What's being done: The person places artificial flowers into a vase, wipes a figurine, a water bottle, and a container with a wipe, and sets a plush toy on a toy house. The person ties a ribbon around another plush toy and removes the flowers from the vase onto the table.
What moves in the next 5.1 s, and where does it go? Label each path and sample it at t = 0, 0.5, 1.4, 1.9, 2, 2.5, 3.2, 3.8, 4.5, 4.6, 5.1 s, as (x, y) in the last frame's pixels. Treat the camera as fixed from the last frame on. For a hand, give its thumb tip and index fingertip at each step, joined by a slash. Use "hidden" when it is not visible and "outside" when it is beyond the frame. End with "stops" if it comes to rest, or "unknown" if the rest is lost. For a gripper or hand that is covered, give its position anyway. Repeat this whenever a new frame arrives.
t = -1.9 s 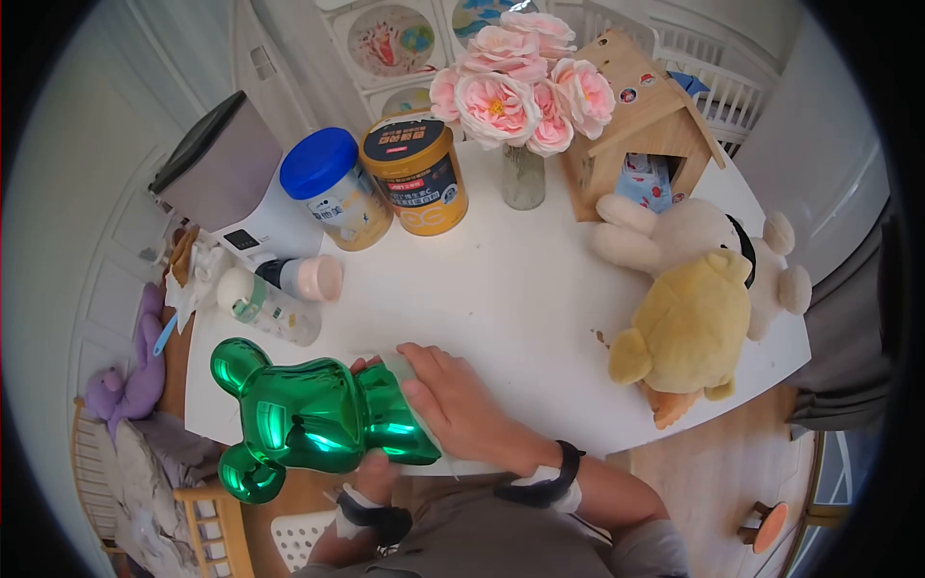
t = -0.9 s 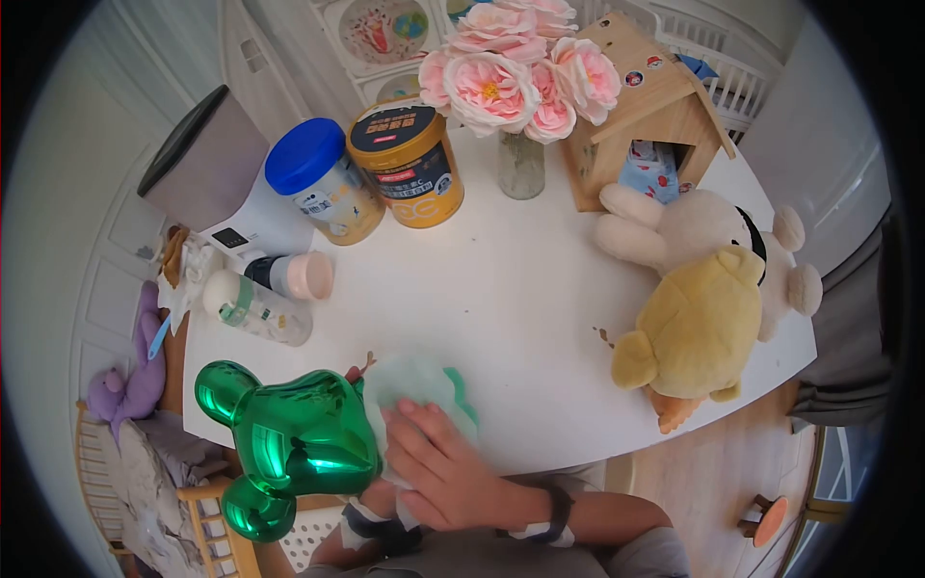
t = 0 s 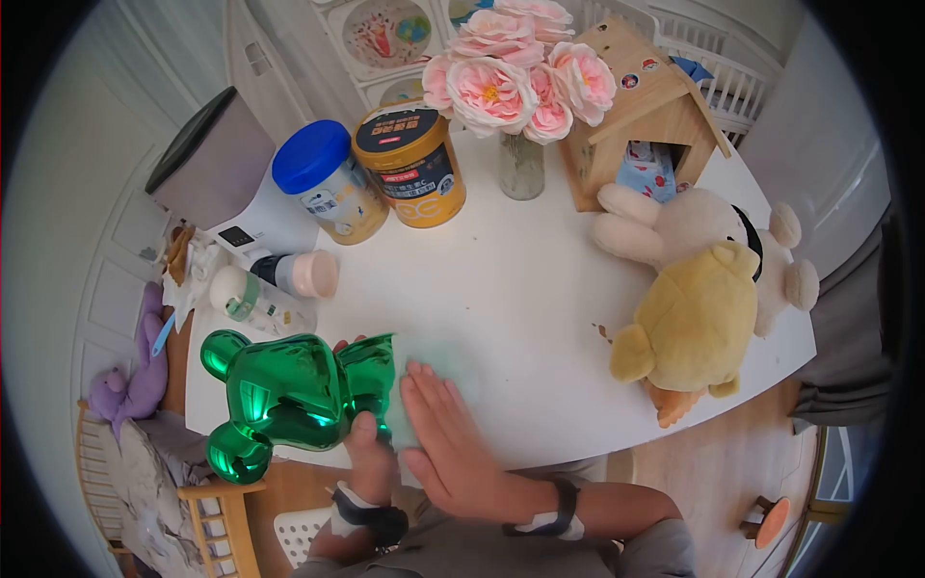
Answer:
shiny green bear figurine: (321, 393) (337, 406) (345, 416) (351, 422) (352, 422) (347, 418) (352, 416) (357, 415) hidden hidden hidden
white wipe: (422, 383) (428, 398) (400, 387) (441, 425) (453, 441) (448, 408) (417, 388) (451, 392) (427, 400) (422, 405) (420, 393)
left hand: (359, 411)/(344, 350) (379, 430)/(339, 353) unknown
right hand: (412, 444)/(407, 382) (403, 335)/(402, 349) (381, 460)/(361, 392) (397, 356)/(389, 352) (408, 355)/(400, 359) (439, 407)/(445, 358) (392, 394)/(363, 356) (446, 373)/(439, 353) (429, 486)/(400, 423) (441, 493)/(402, 439) (417, 456)/(399, 406)

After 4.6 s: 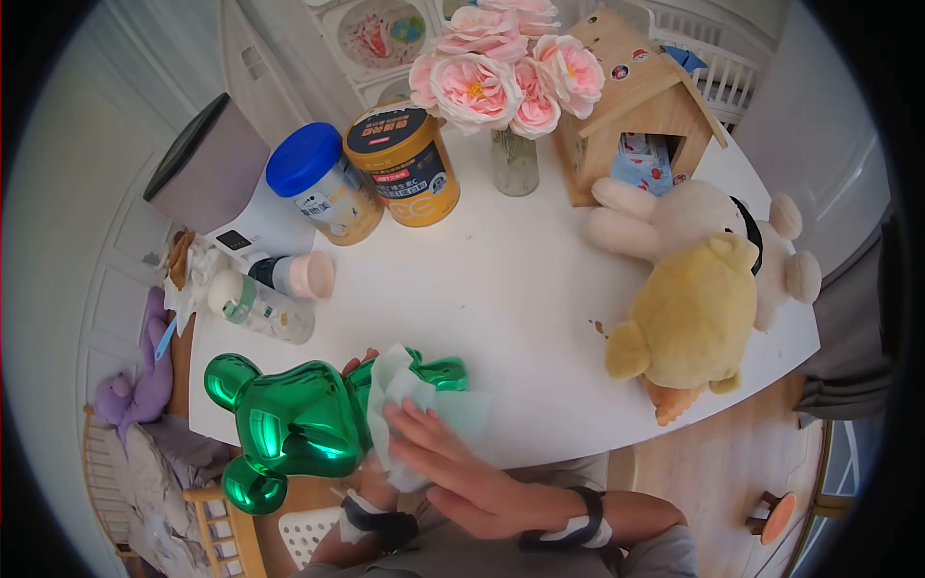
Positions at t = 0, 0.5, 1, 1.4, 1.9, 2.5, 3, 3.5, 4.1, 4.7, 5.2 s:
shiny green bear figurine: hidden hidden (358, 403) (342, 413) (338, 409) (351, 405) (357, 404) (351, 396) (354, 388) (398, 364) (392, 362)
white wipe: (412, 405) (411, 393) (442, 378) (448, 381) (401, 385) (431, 369) (424, 393) (464, 379) (436, 417) (486, 392) (464, 390)
right hand: (432, 492)/(391, 438) (409, 455)/(389, 406) (440, 365)/(436, 334) (442, 438)/(443, 383) (396, 460)/(375, 414) (435, 361)/(420, 334) (427, 463)/(405, 408) (460, 468)/(452, 408) (435, 365)/(411, 332) (473, 462)/(478, 393) (454, 412)/(450, 337)

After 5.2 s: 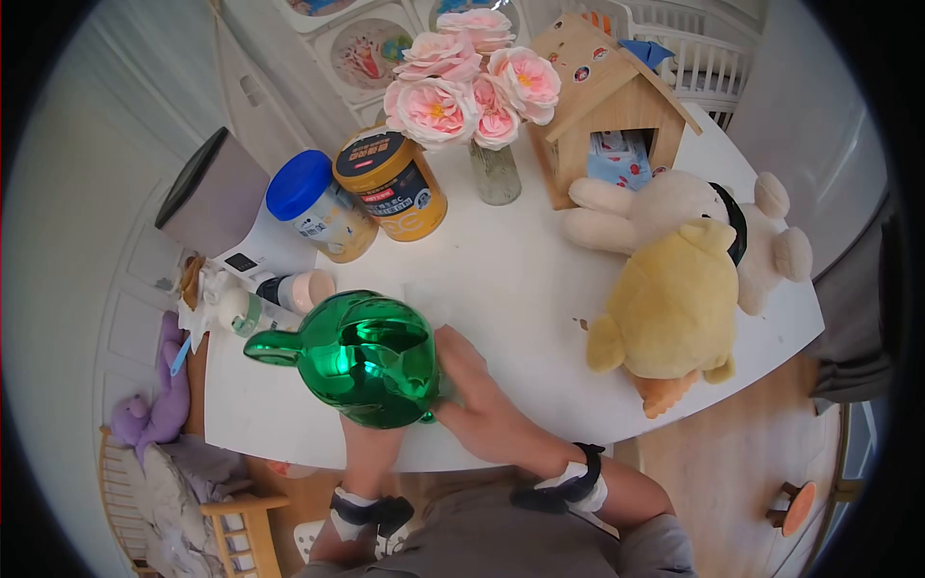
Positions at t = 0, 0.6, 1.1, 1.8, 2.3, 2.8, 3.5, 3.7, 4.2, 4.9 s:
shiny green bear figurine: (382, 364) (379, 380) hidden hidden hidden hidden (387, 399) (388, 402) (393, 402) (380, 430)
white wipe: (445, 387) (412, 314) (417, 403) (419, 389) (433, 367) (466, 367) (468, 401) (447, 381) (444, 364) (463, 361)
left hand: (412, 399)/(390, 369) (430, 421)/(408, 378) unknown
right hand: (436, 408)/(430, 338) (446, 424)/(410, 354) (445, 471)/(404, 442) (424, 403)/(408, 366) (435, 370)/(429, 375) (479, 381)/(460, 354) (447, 485)/(438, 428) (432, 462)/(418, 403) (455, 378)/(442, 343) (454, 352)/(460, 346)

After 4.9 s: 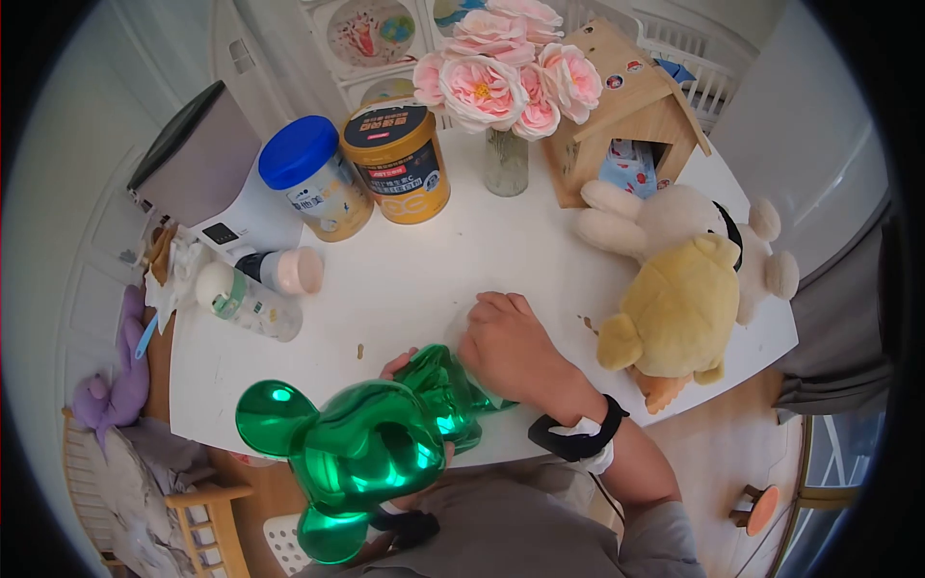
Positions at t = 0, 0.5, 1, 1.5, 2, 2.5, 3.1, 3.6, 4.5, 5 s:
shiny green bear figurine: (397, 431) (377, 454) (362, 429) (351, 381) (359, 375) (373, 388) (389, 408) (378, 420) (375, 395) (387, 398)
white wipe: (474, 354) (537, 431) (490, 421) (471, 412) (462, 426) (486, 391) (519, 447) (558, 429) (582, 431) (461, 407)
left hand: (462, 436)/(402, 353) (422, 507)/(391, 391) (394, 477)/(381, 366) (355, 416)/(368, 338) (360, 384)/(378, 340) (366, 395)/(389, 362) (414, 442)/(405, 360) (400, 462)/(391, 352) (404, 418)/(369, 371) (439, 414)/(411, 369)
right hand: (467, 344)/(471, 339) (493, 423)/(462, 405) (487, 438)/(481, 412) (480, 476)/(457, 444) (482, 477)/(463, 463) (472, 452)/(462, 415) (493, 402)/(493, 405) (504, 438)/(481, 392) (537, 419)/(536, 381) (451, 367)/(425, 339)

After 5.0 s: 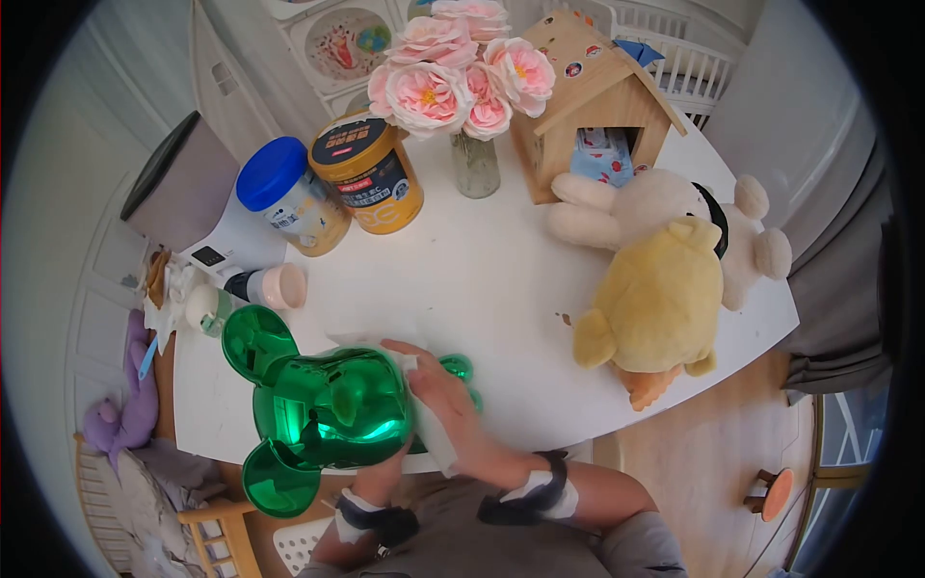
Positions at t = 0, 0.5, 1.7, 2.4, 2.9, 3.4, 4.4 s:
shiny green bear figurine: (364, 405) (398, 465) (379, 394) (390, 403) (394, 398) (392, 396) (374, 377)
white wipe: (426, 412) (437, 388) (454, 386) (472, 460) (471, 411) (474, 410) (443, 441)
left hand: (415, 418)/(387, 376) (373, 396)/(394, 367) (419, 421)/(412, 399) (425, 451)/(424, 423) (430, 439)/(422, 413) (443, 429)/(425, 405) (434, 429)/(404, 370)
right hand: (413, 373)/(389, 346) (411, 400)/(406, 395) (471, 435)/(469, 419) (456, 403)/(435, 362) (461, 467)/(461, 424) (486, 378)/(470, 376) (446, 404)/(437, 352)

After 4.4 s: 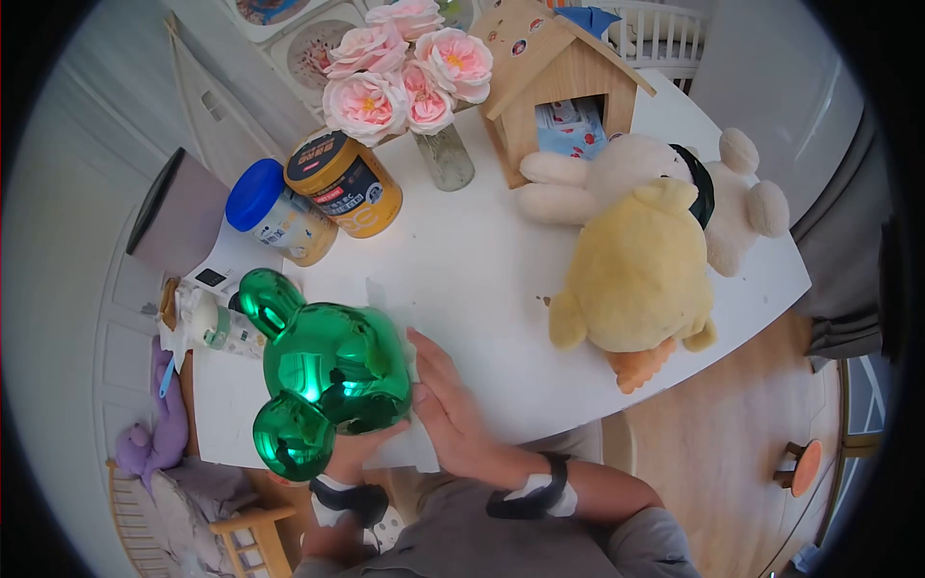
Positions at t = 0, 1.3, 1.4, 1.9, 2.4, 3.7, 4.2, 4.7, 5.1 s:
shiny green bear figurine: (353, 373) (292, 399) (282, 393) (295, 404) (310, 426) (285, 386) (323, 375) (324, 382) (345, 412)
white wipe: (412, 431) (377, 400) (377, 407) (366, 424) (368, 435) (366, 473) (361, 452) (372, 396) (379, 356)
left hand: (409, 420)/(384, 365) (286, 445)/(306, 356) (267, 438)/(286, 353) (287, 455)/(322, 380) (282, 480)/(327, 381) (256, 434)/(299, 344) (309, 424)/(343, 342) (325, 441)/(374, 377) (350, 458)/(387, 407)
right hand: (412, 394)/(403, 345) (374, 418)/(374, 347) (381, 435)/(375, 361) (379, 493)/(340, 422) (349, 407)/(348, 368) (419, 514)/(367, 462) (383, 498)/(347, 450) (361, 451)/(347, 390) (381, 382)/(358, 362)

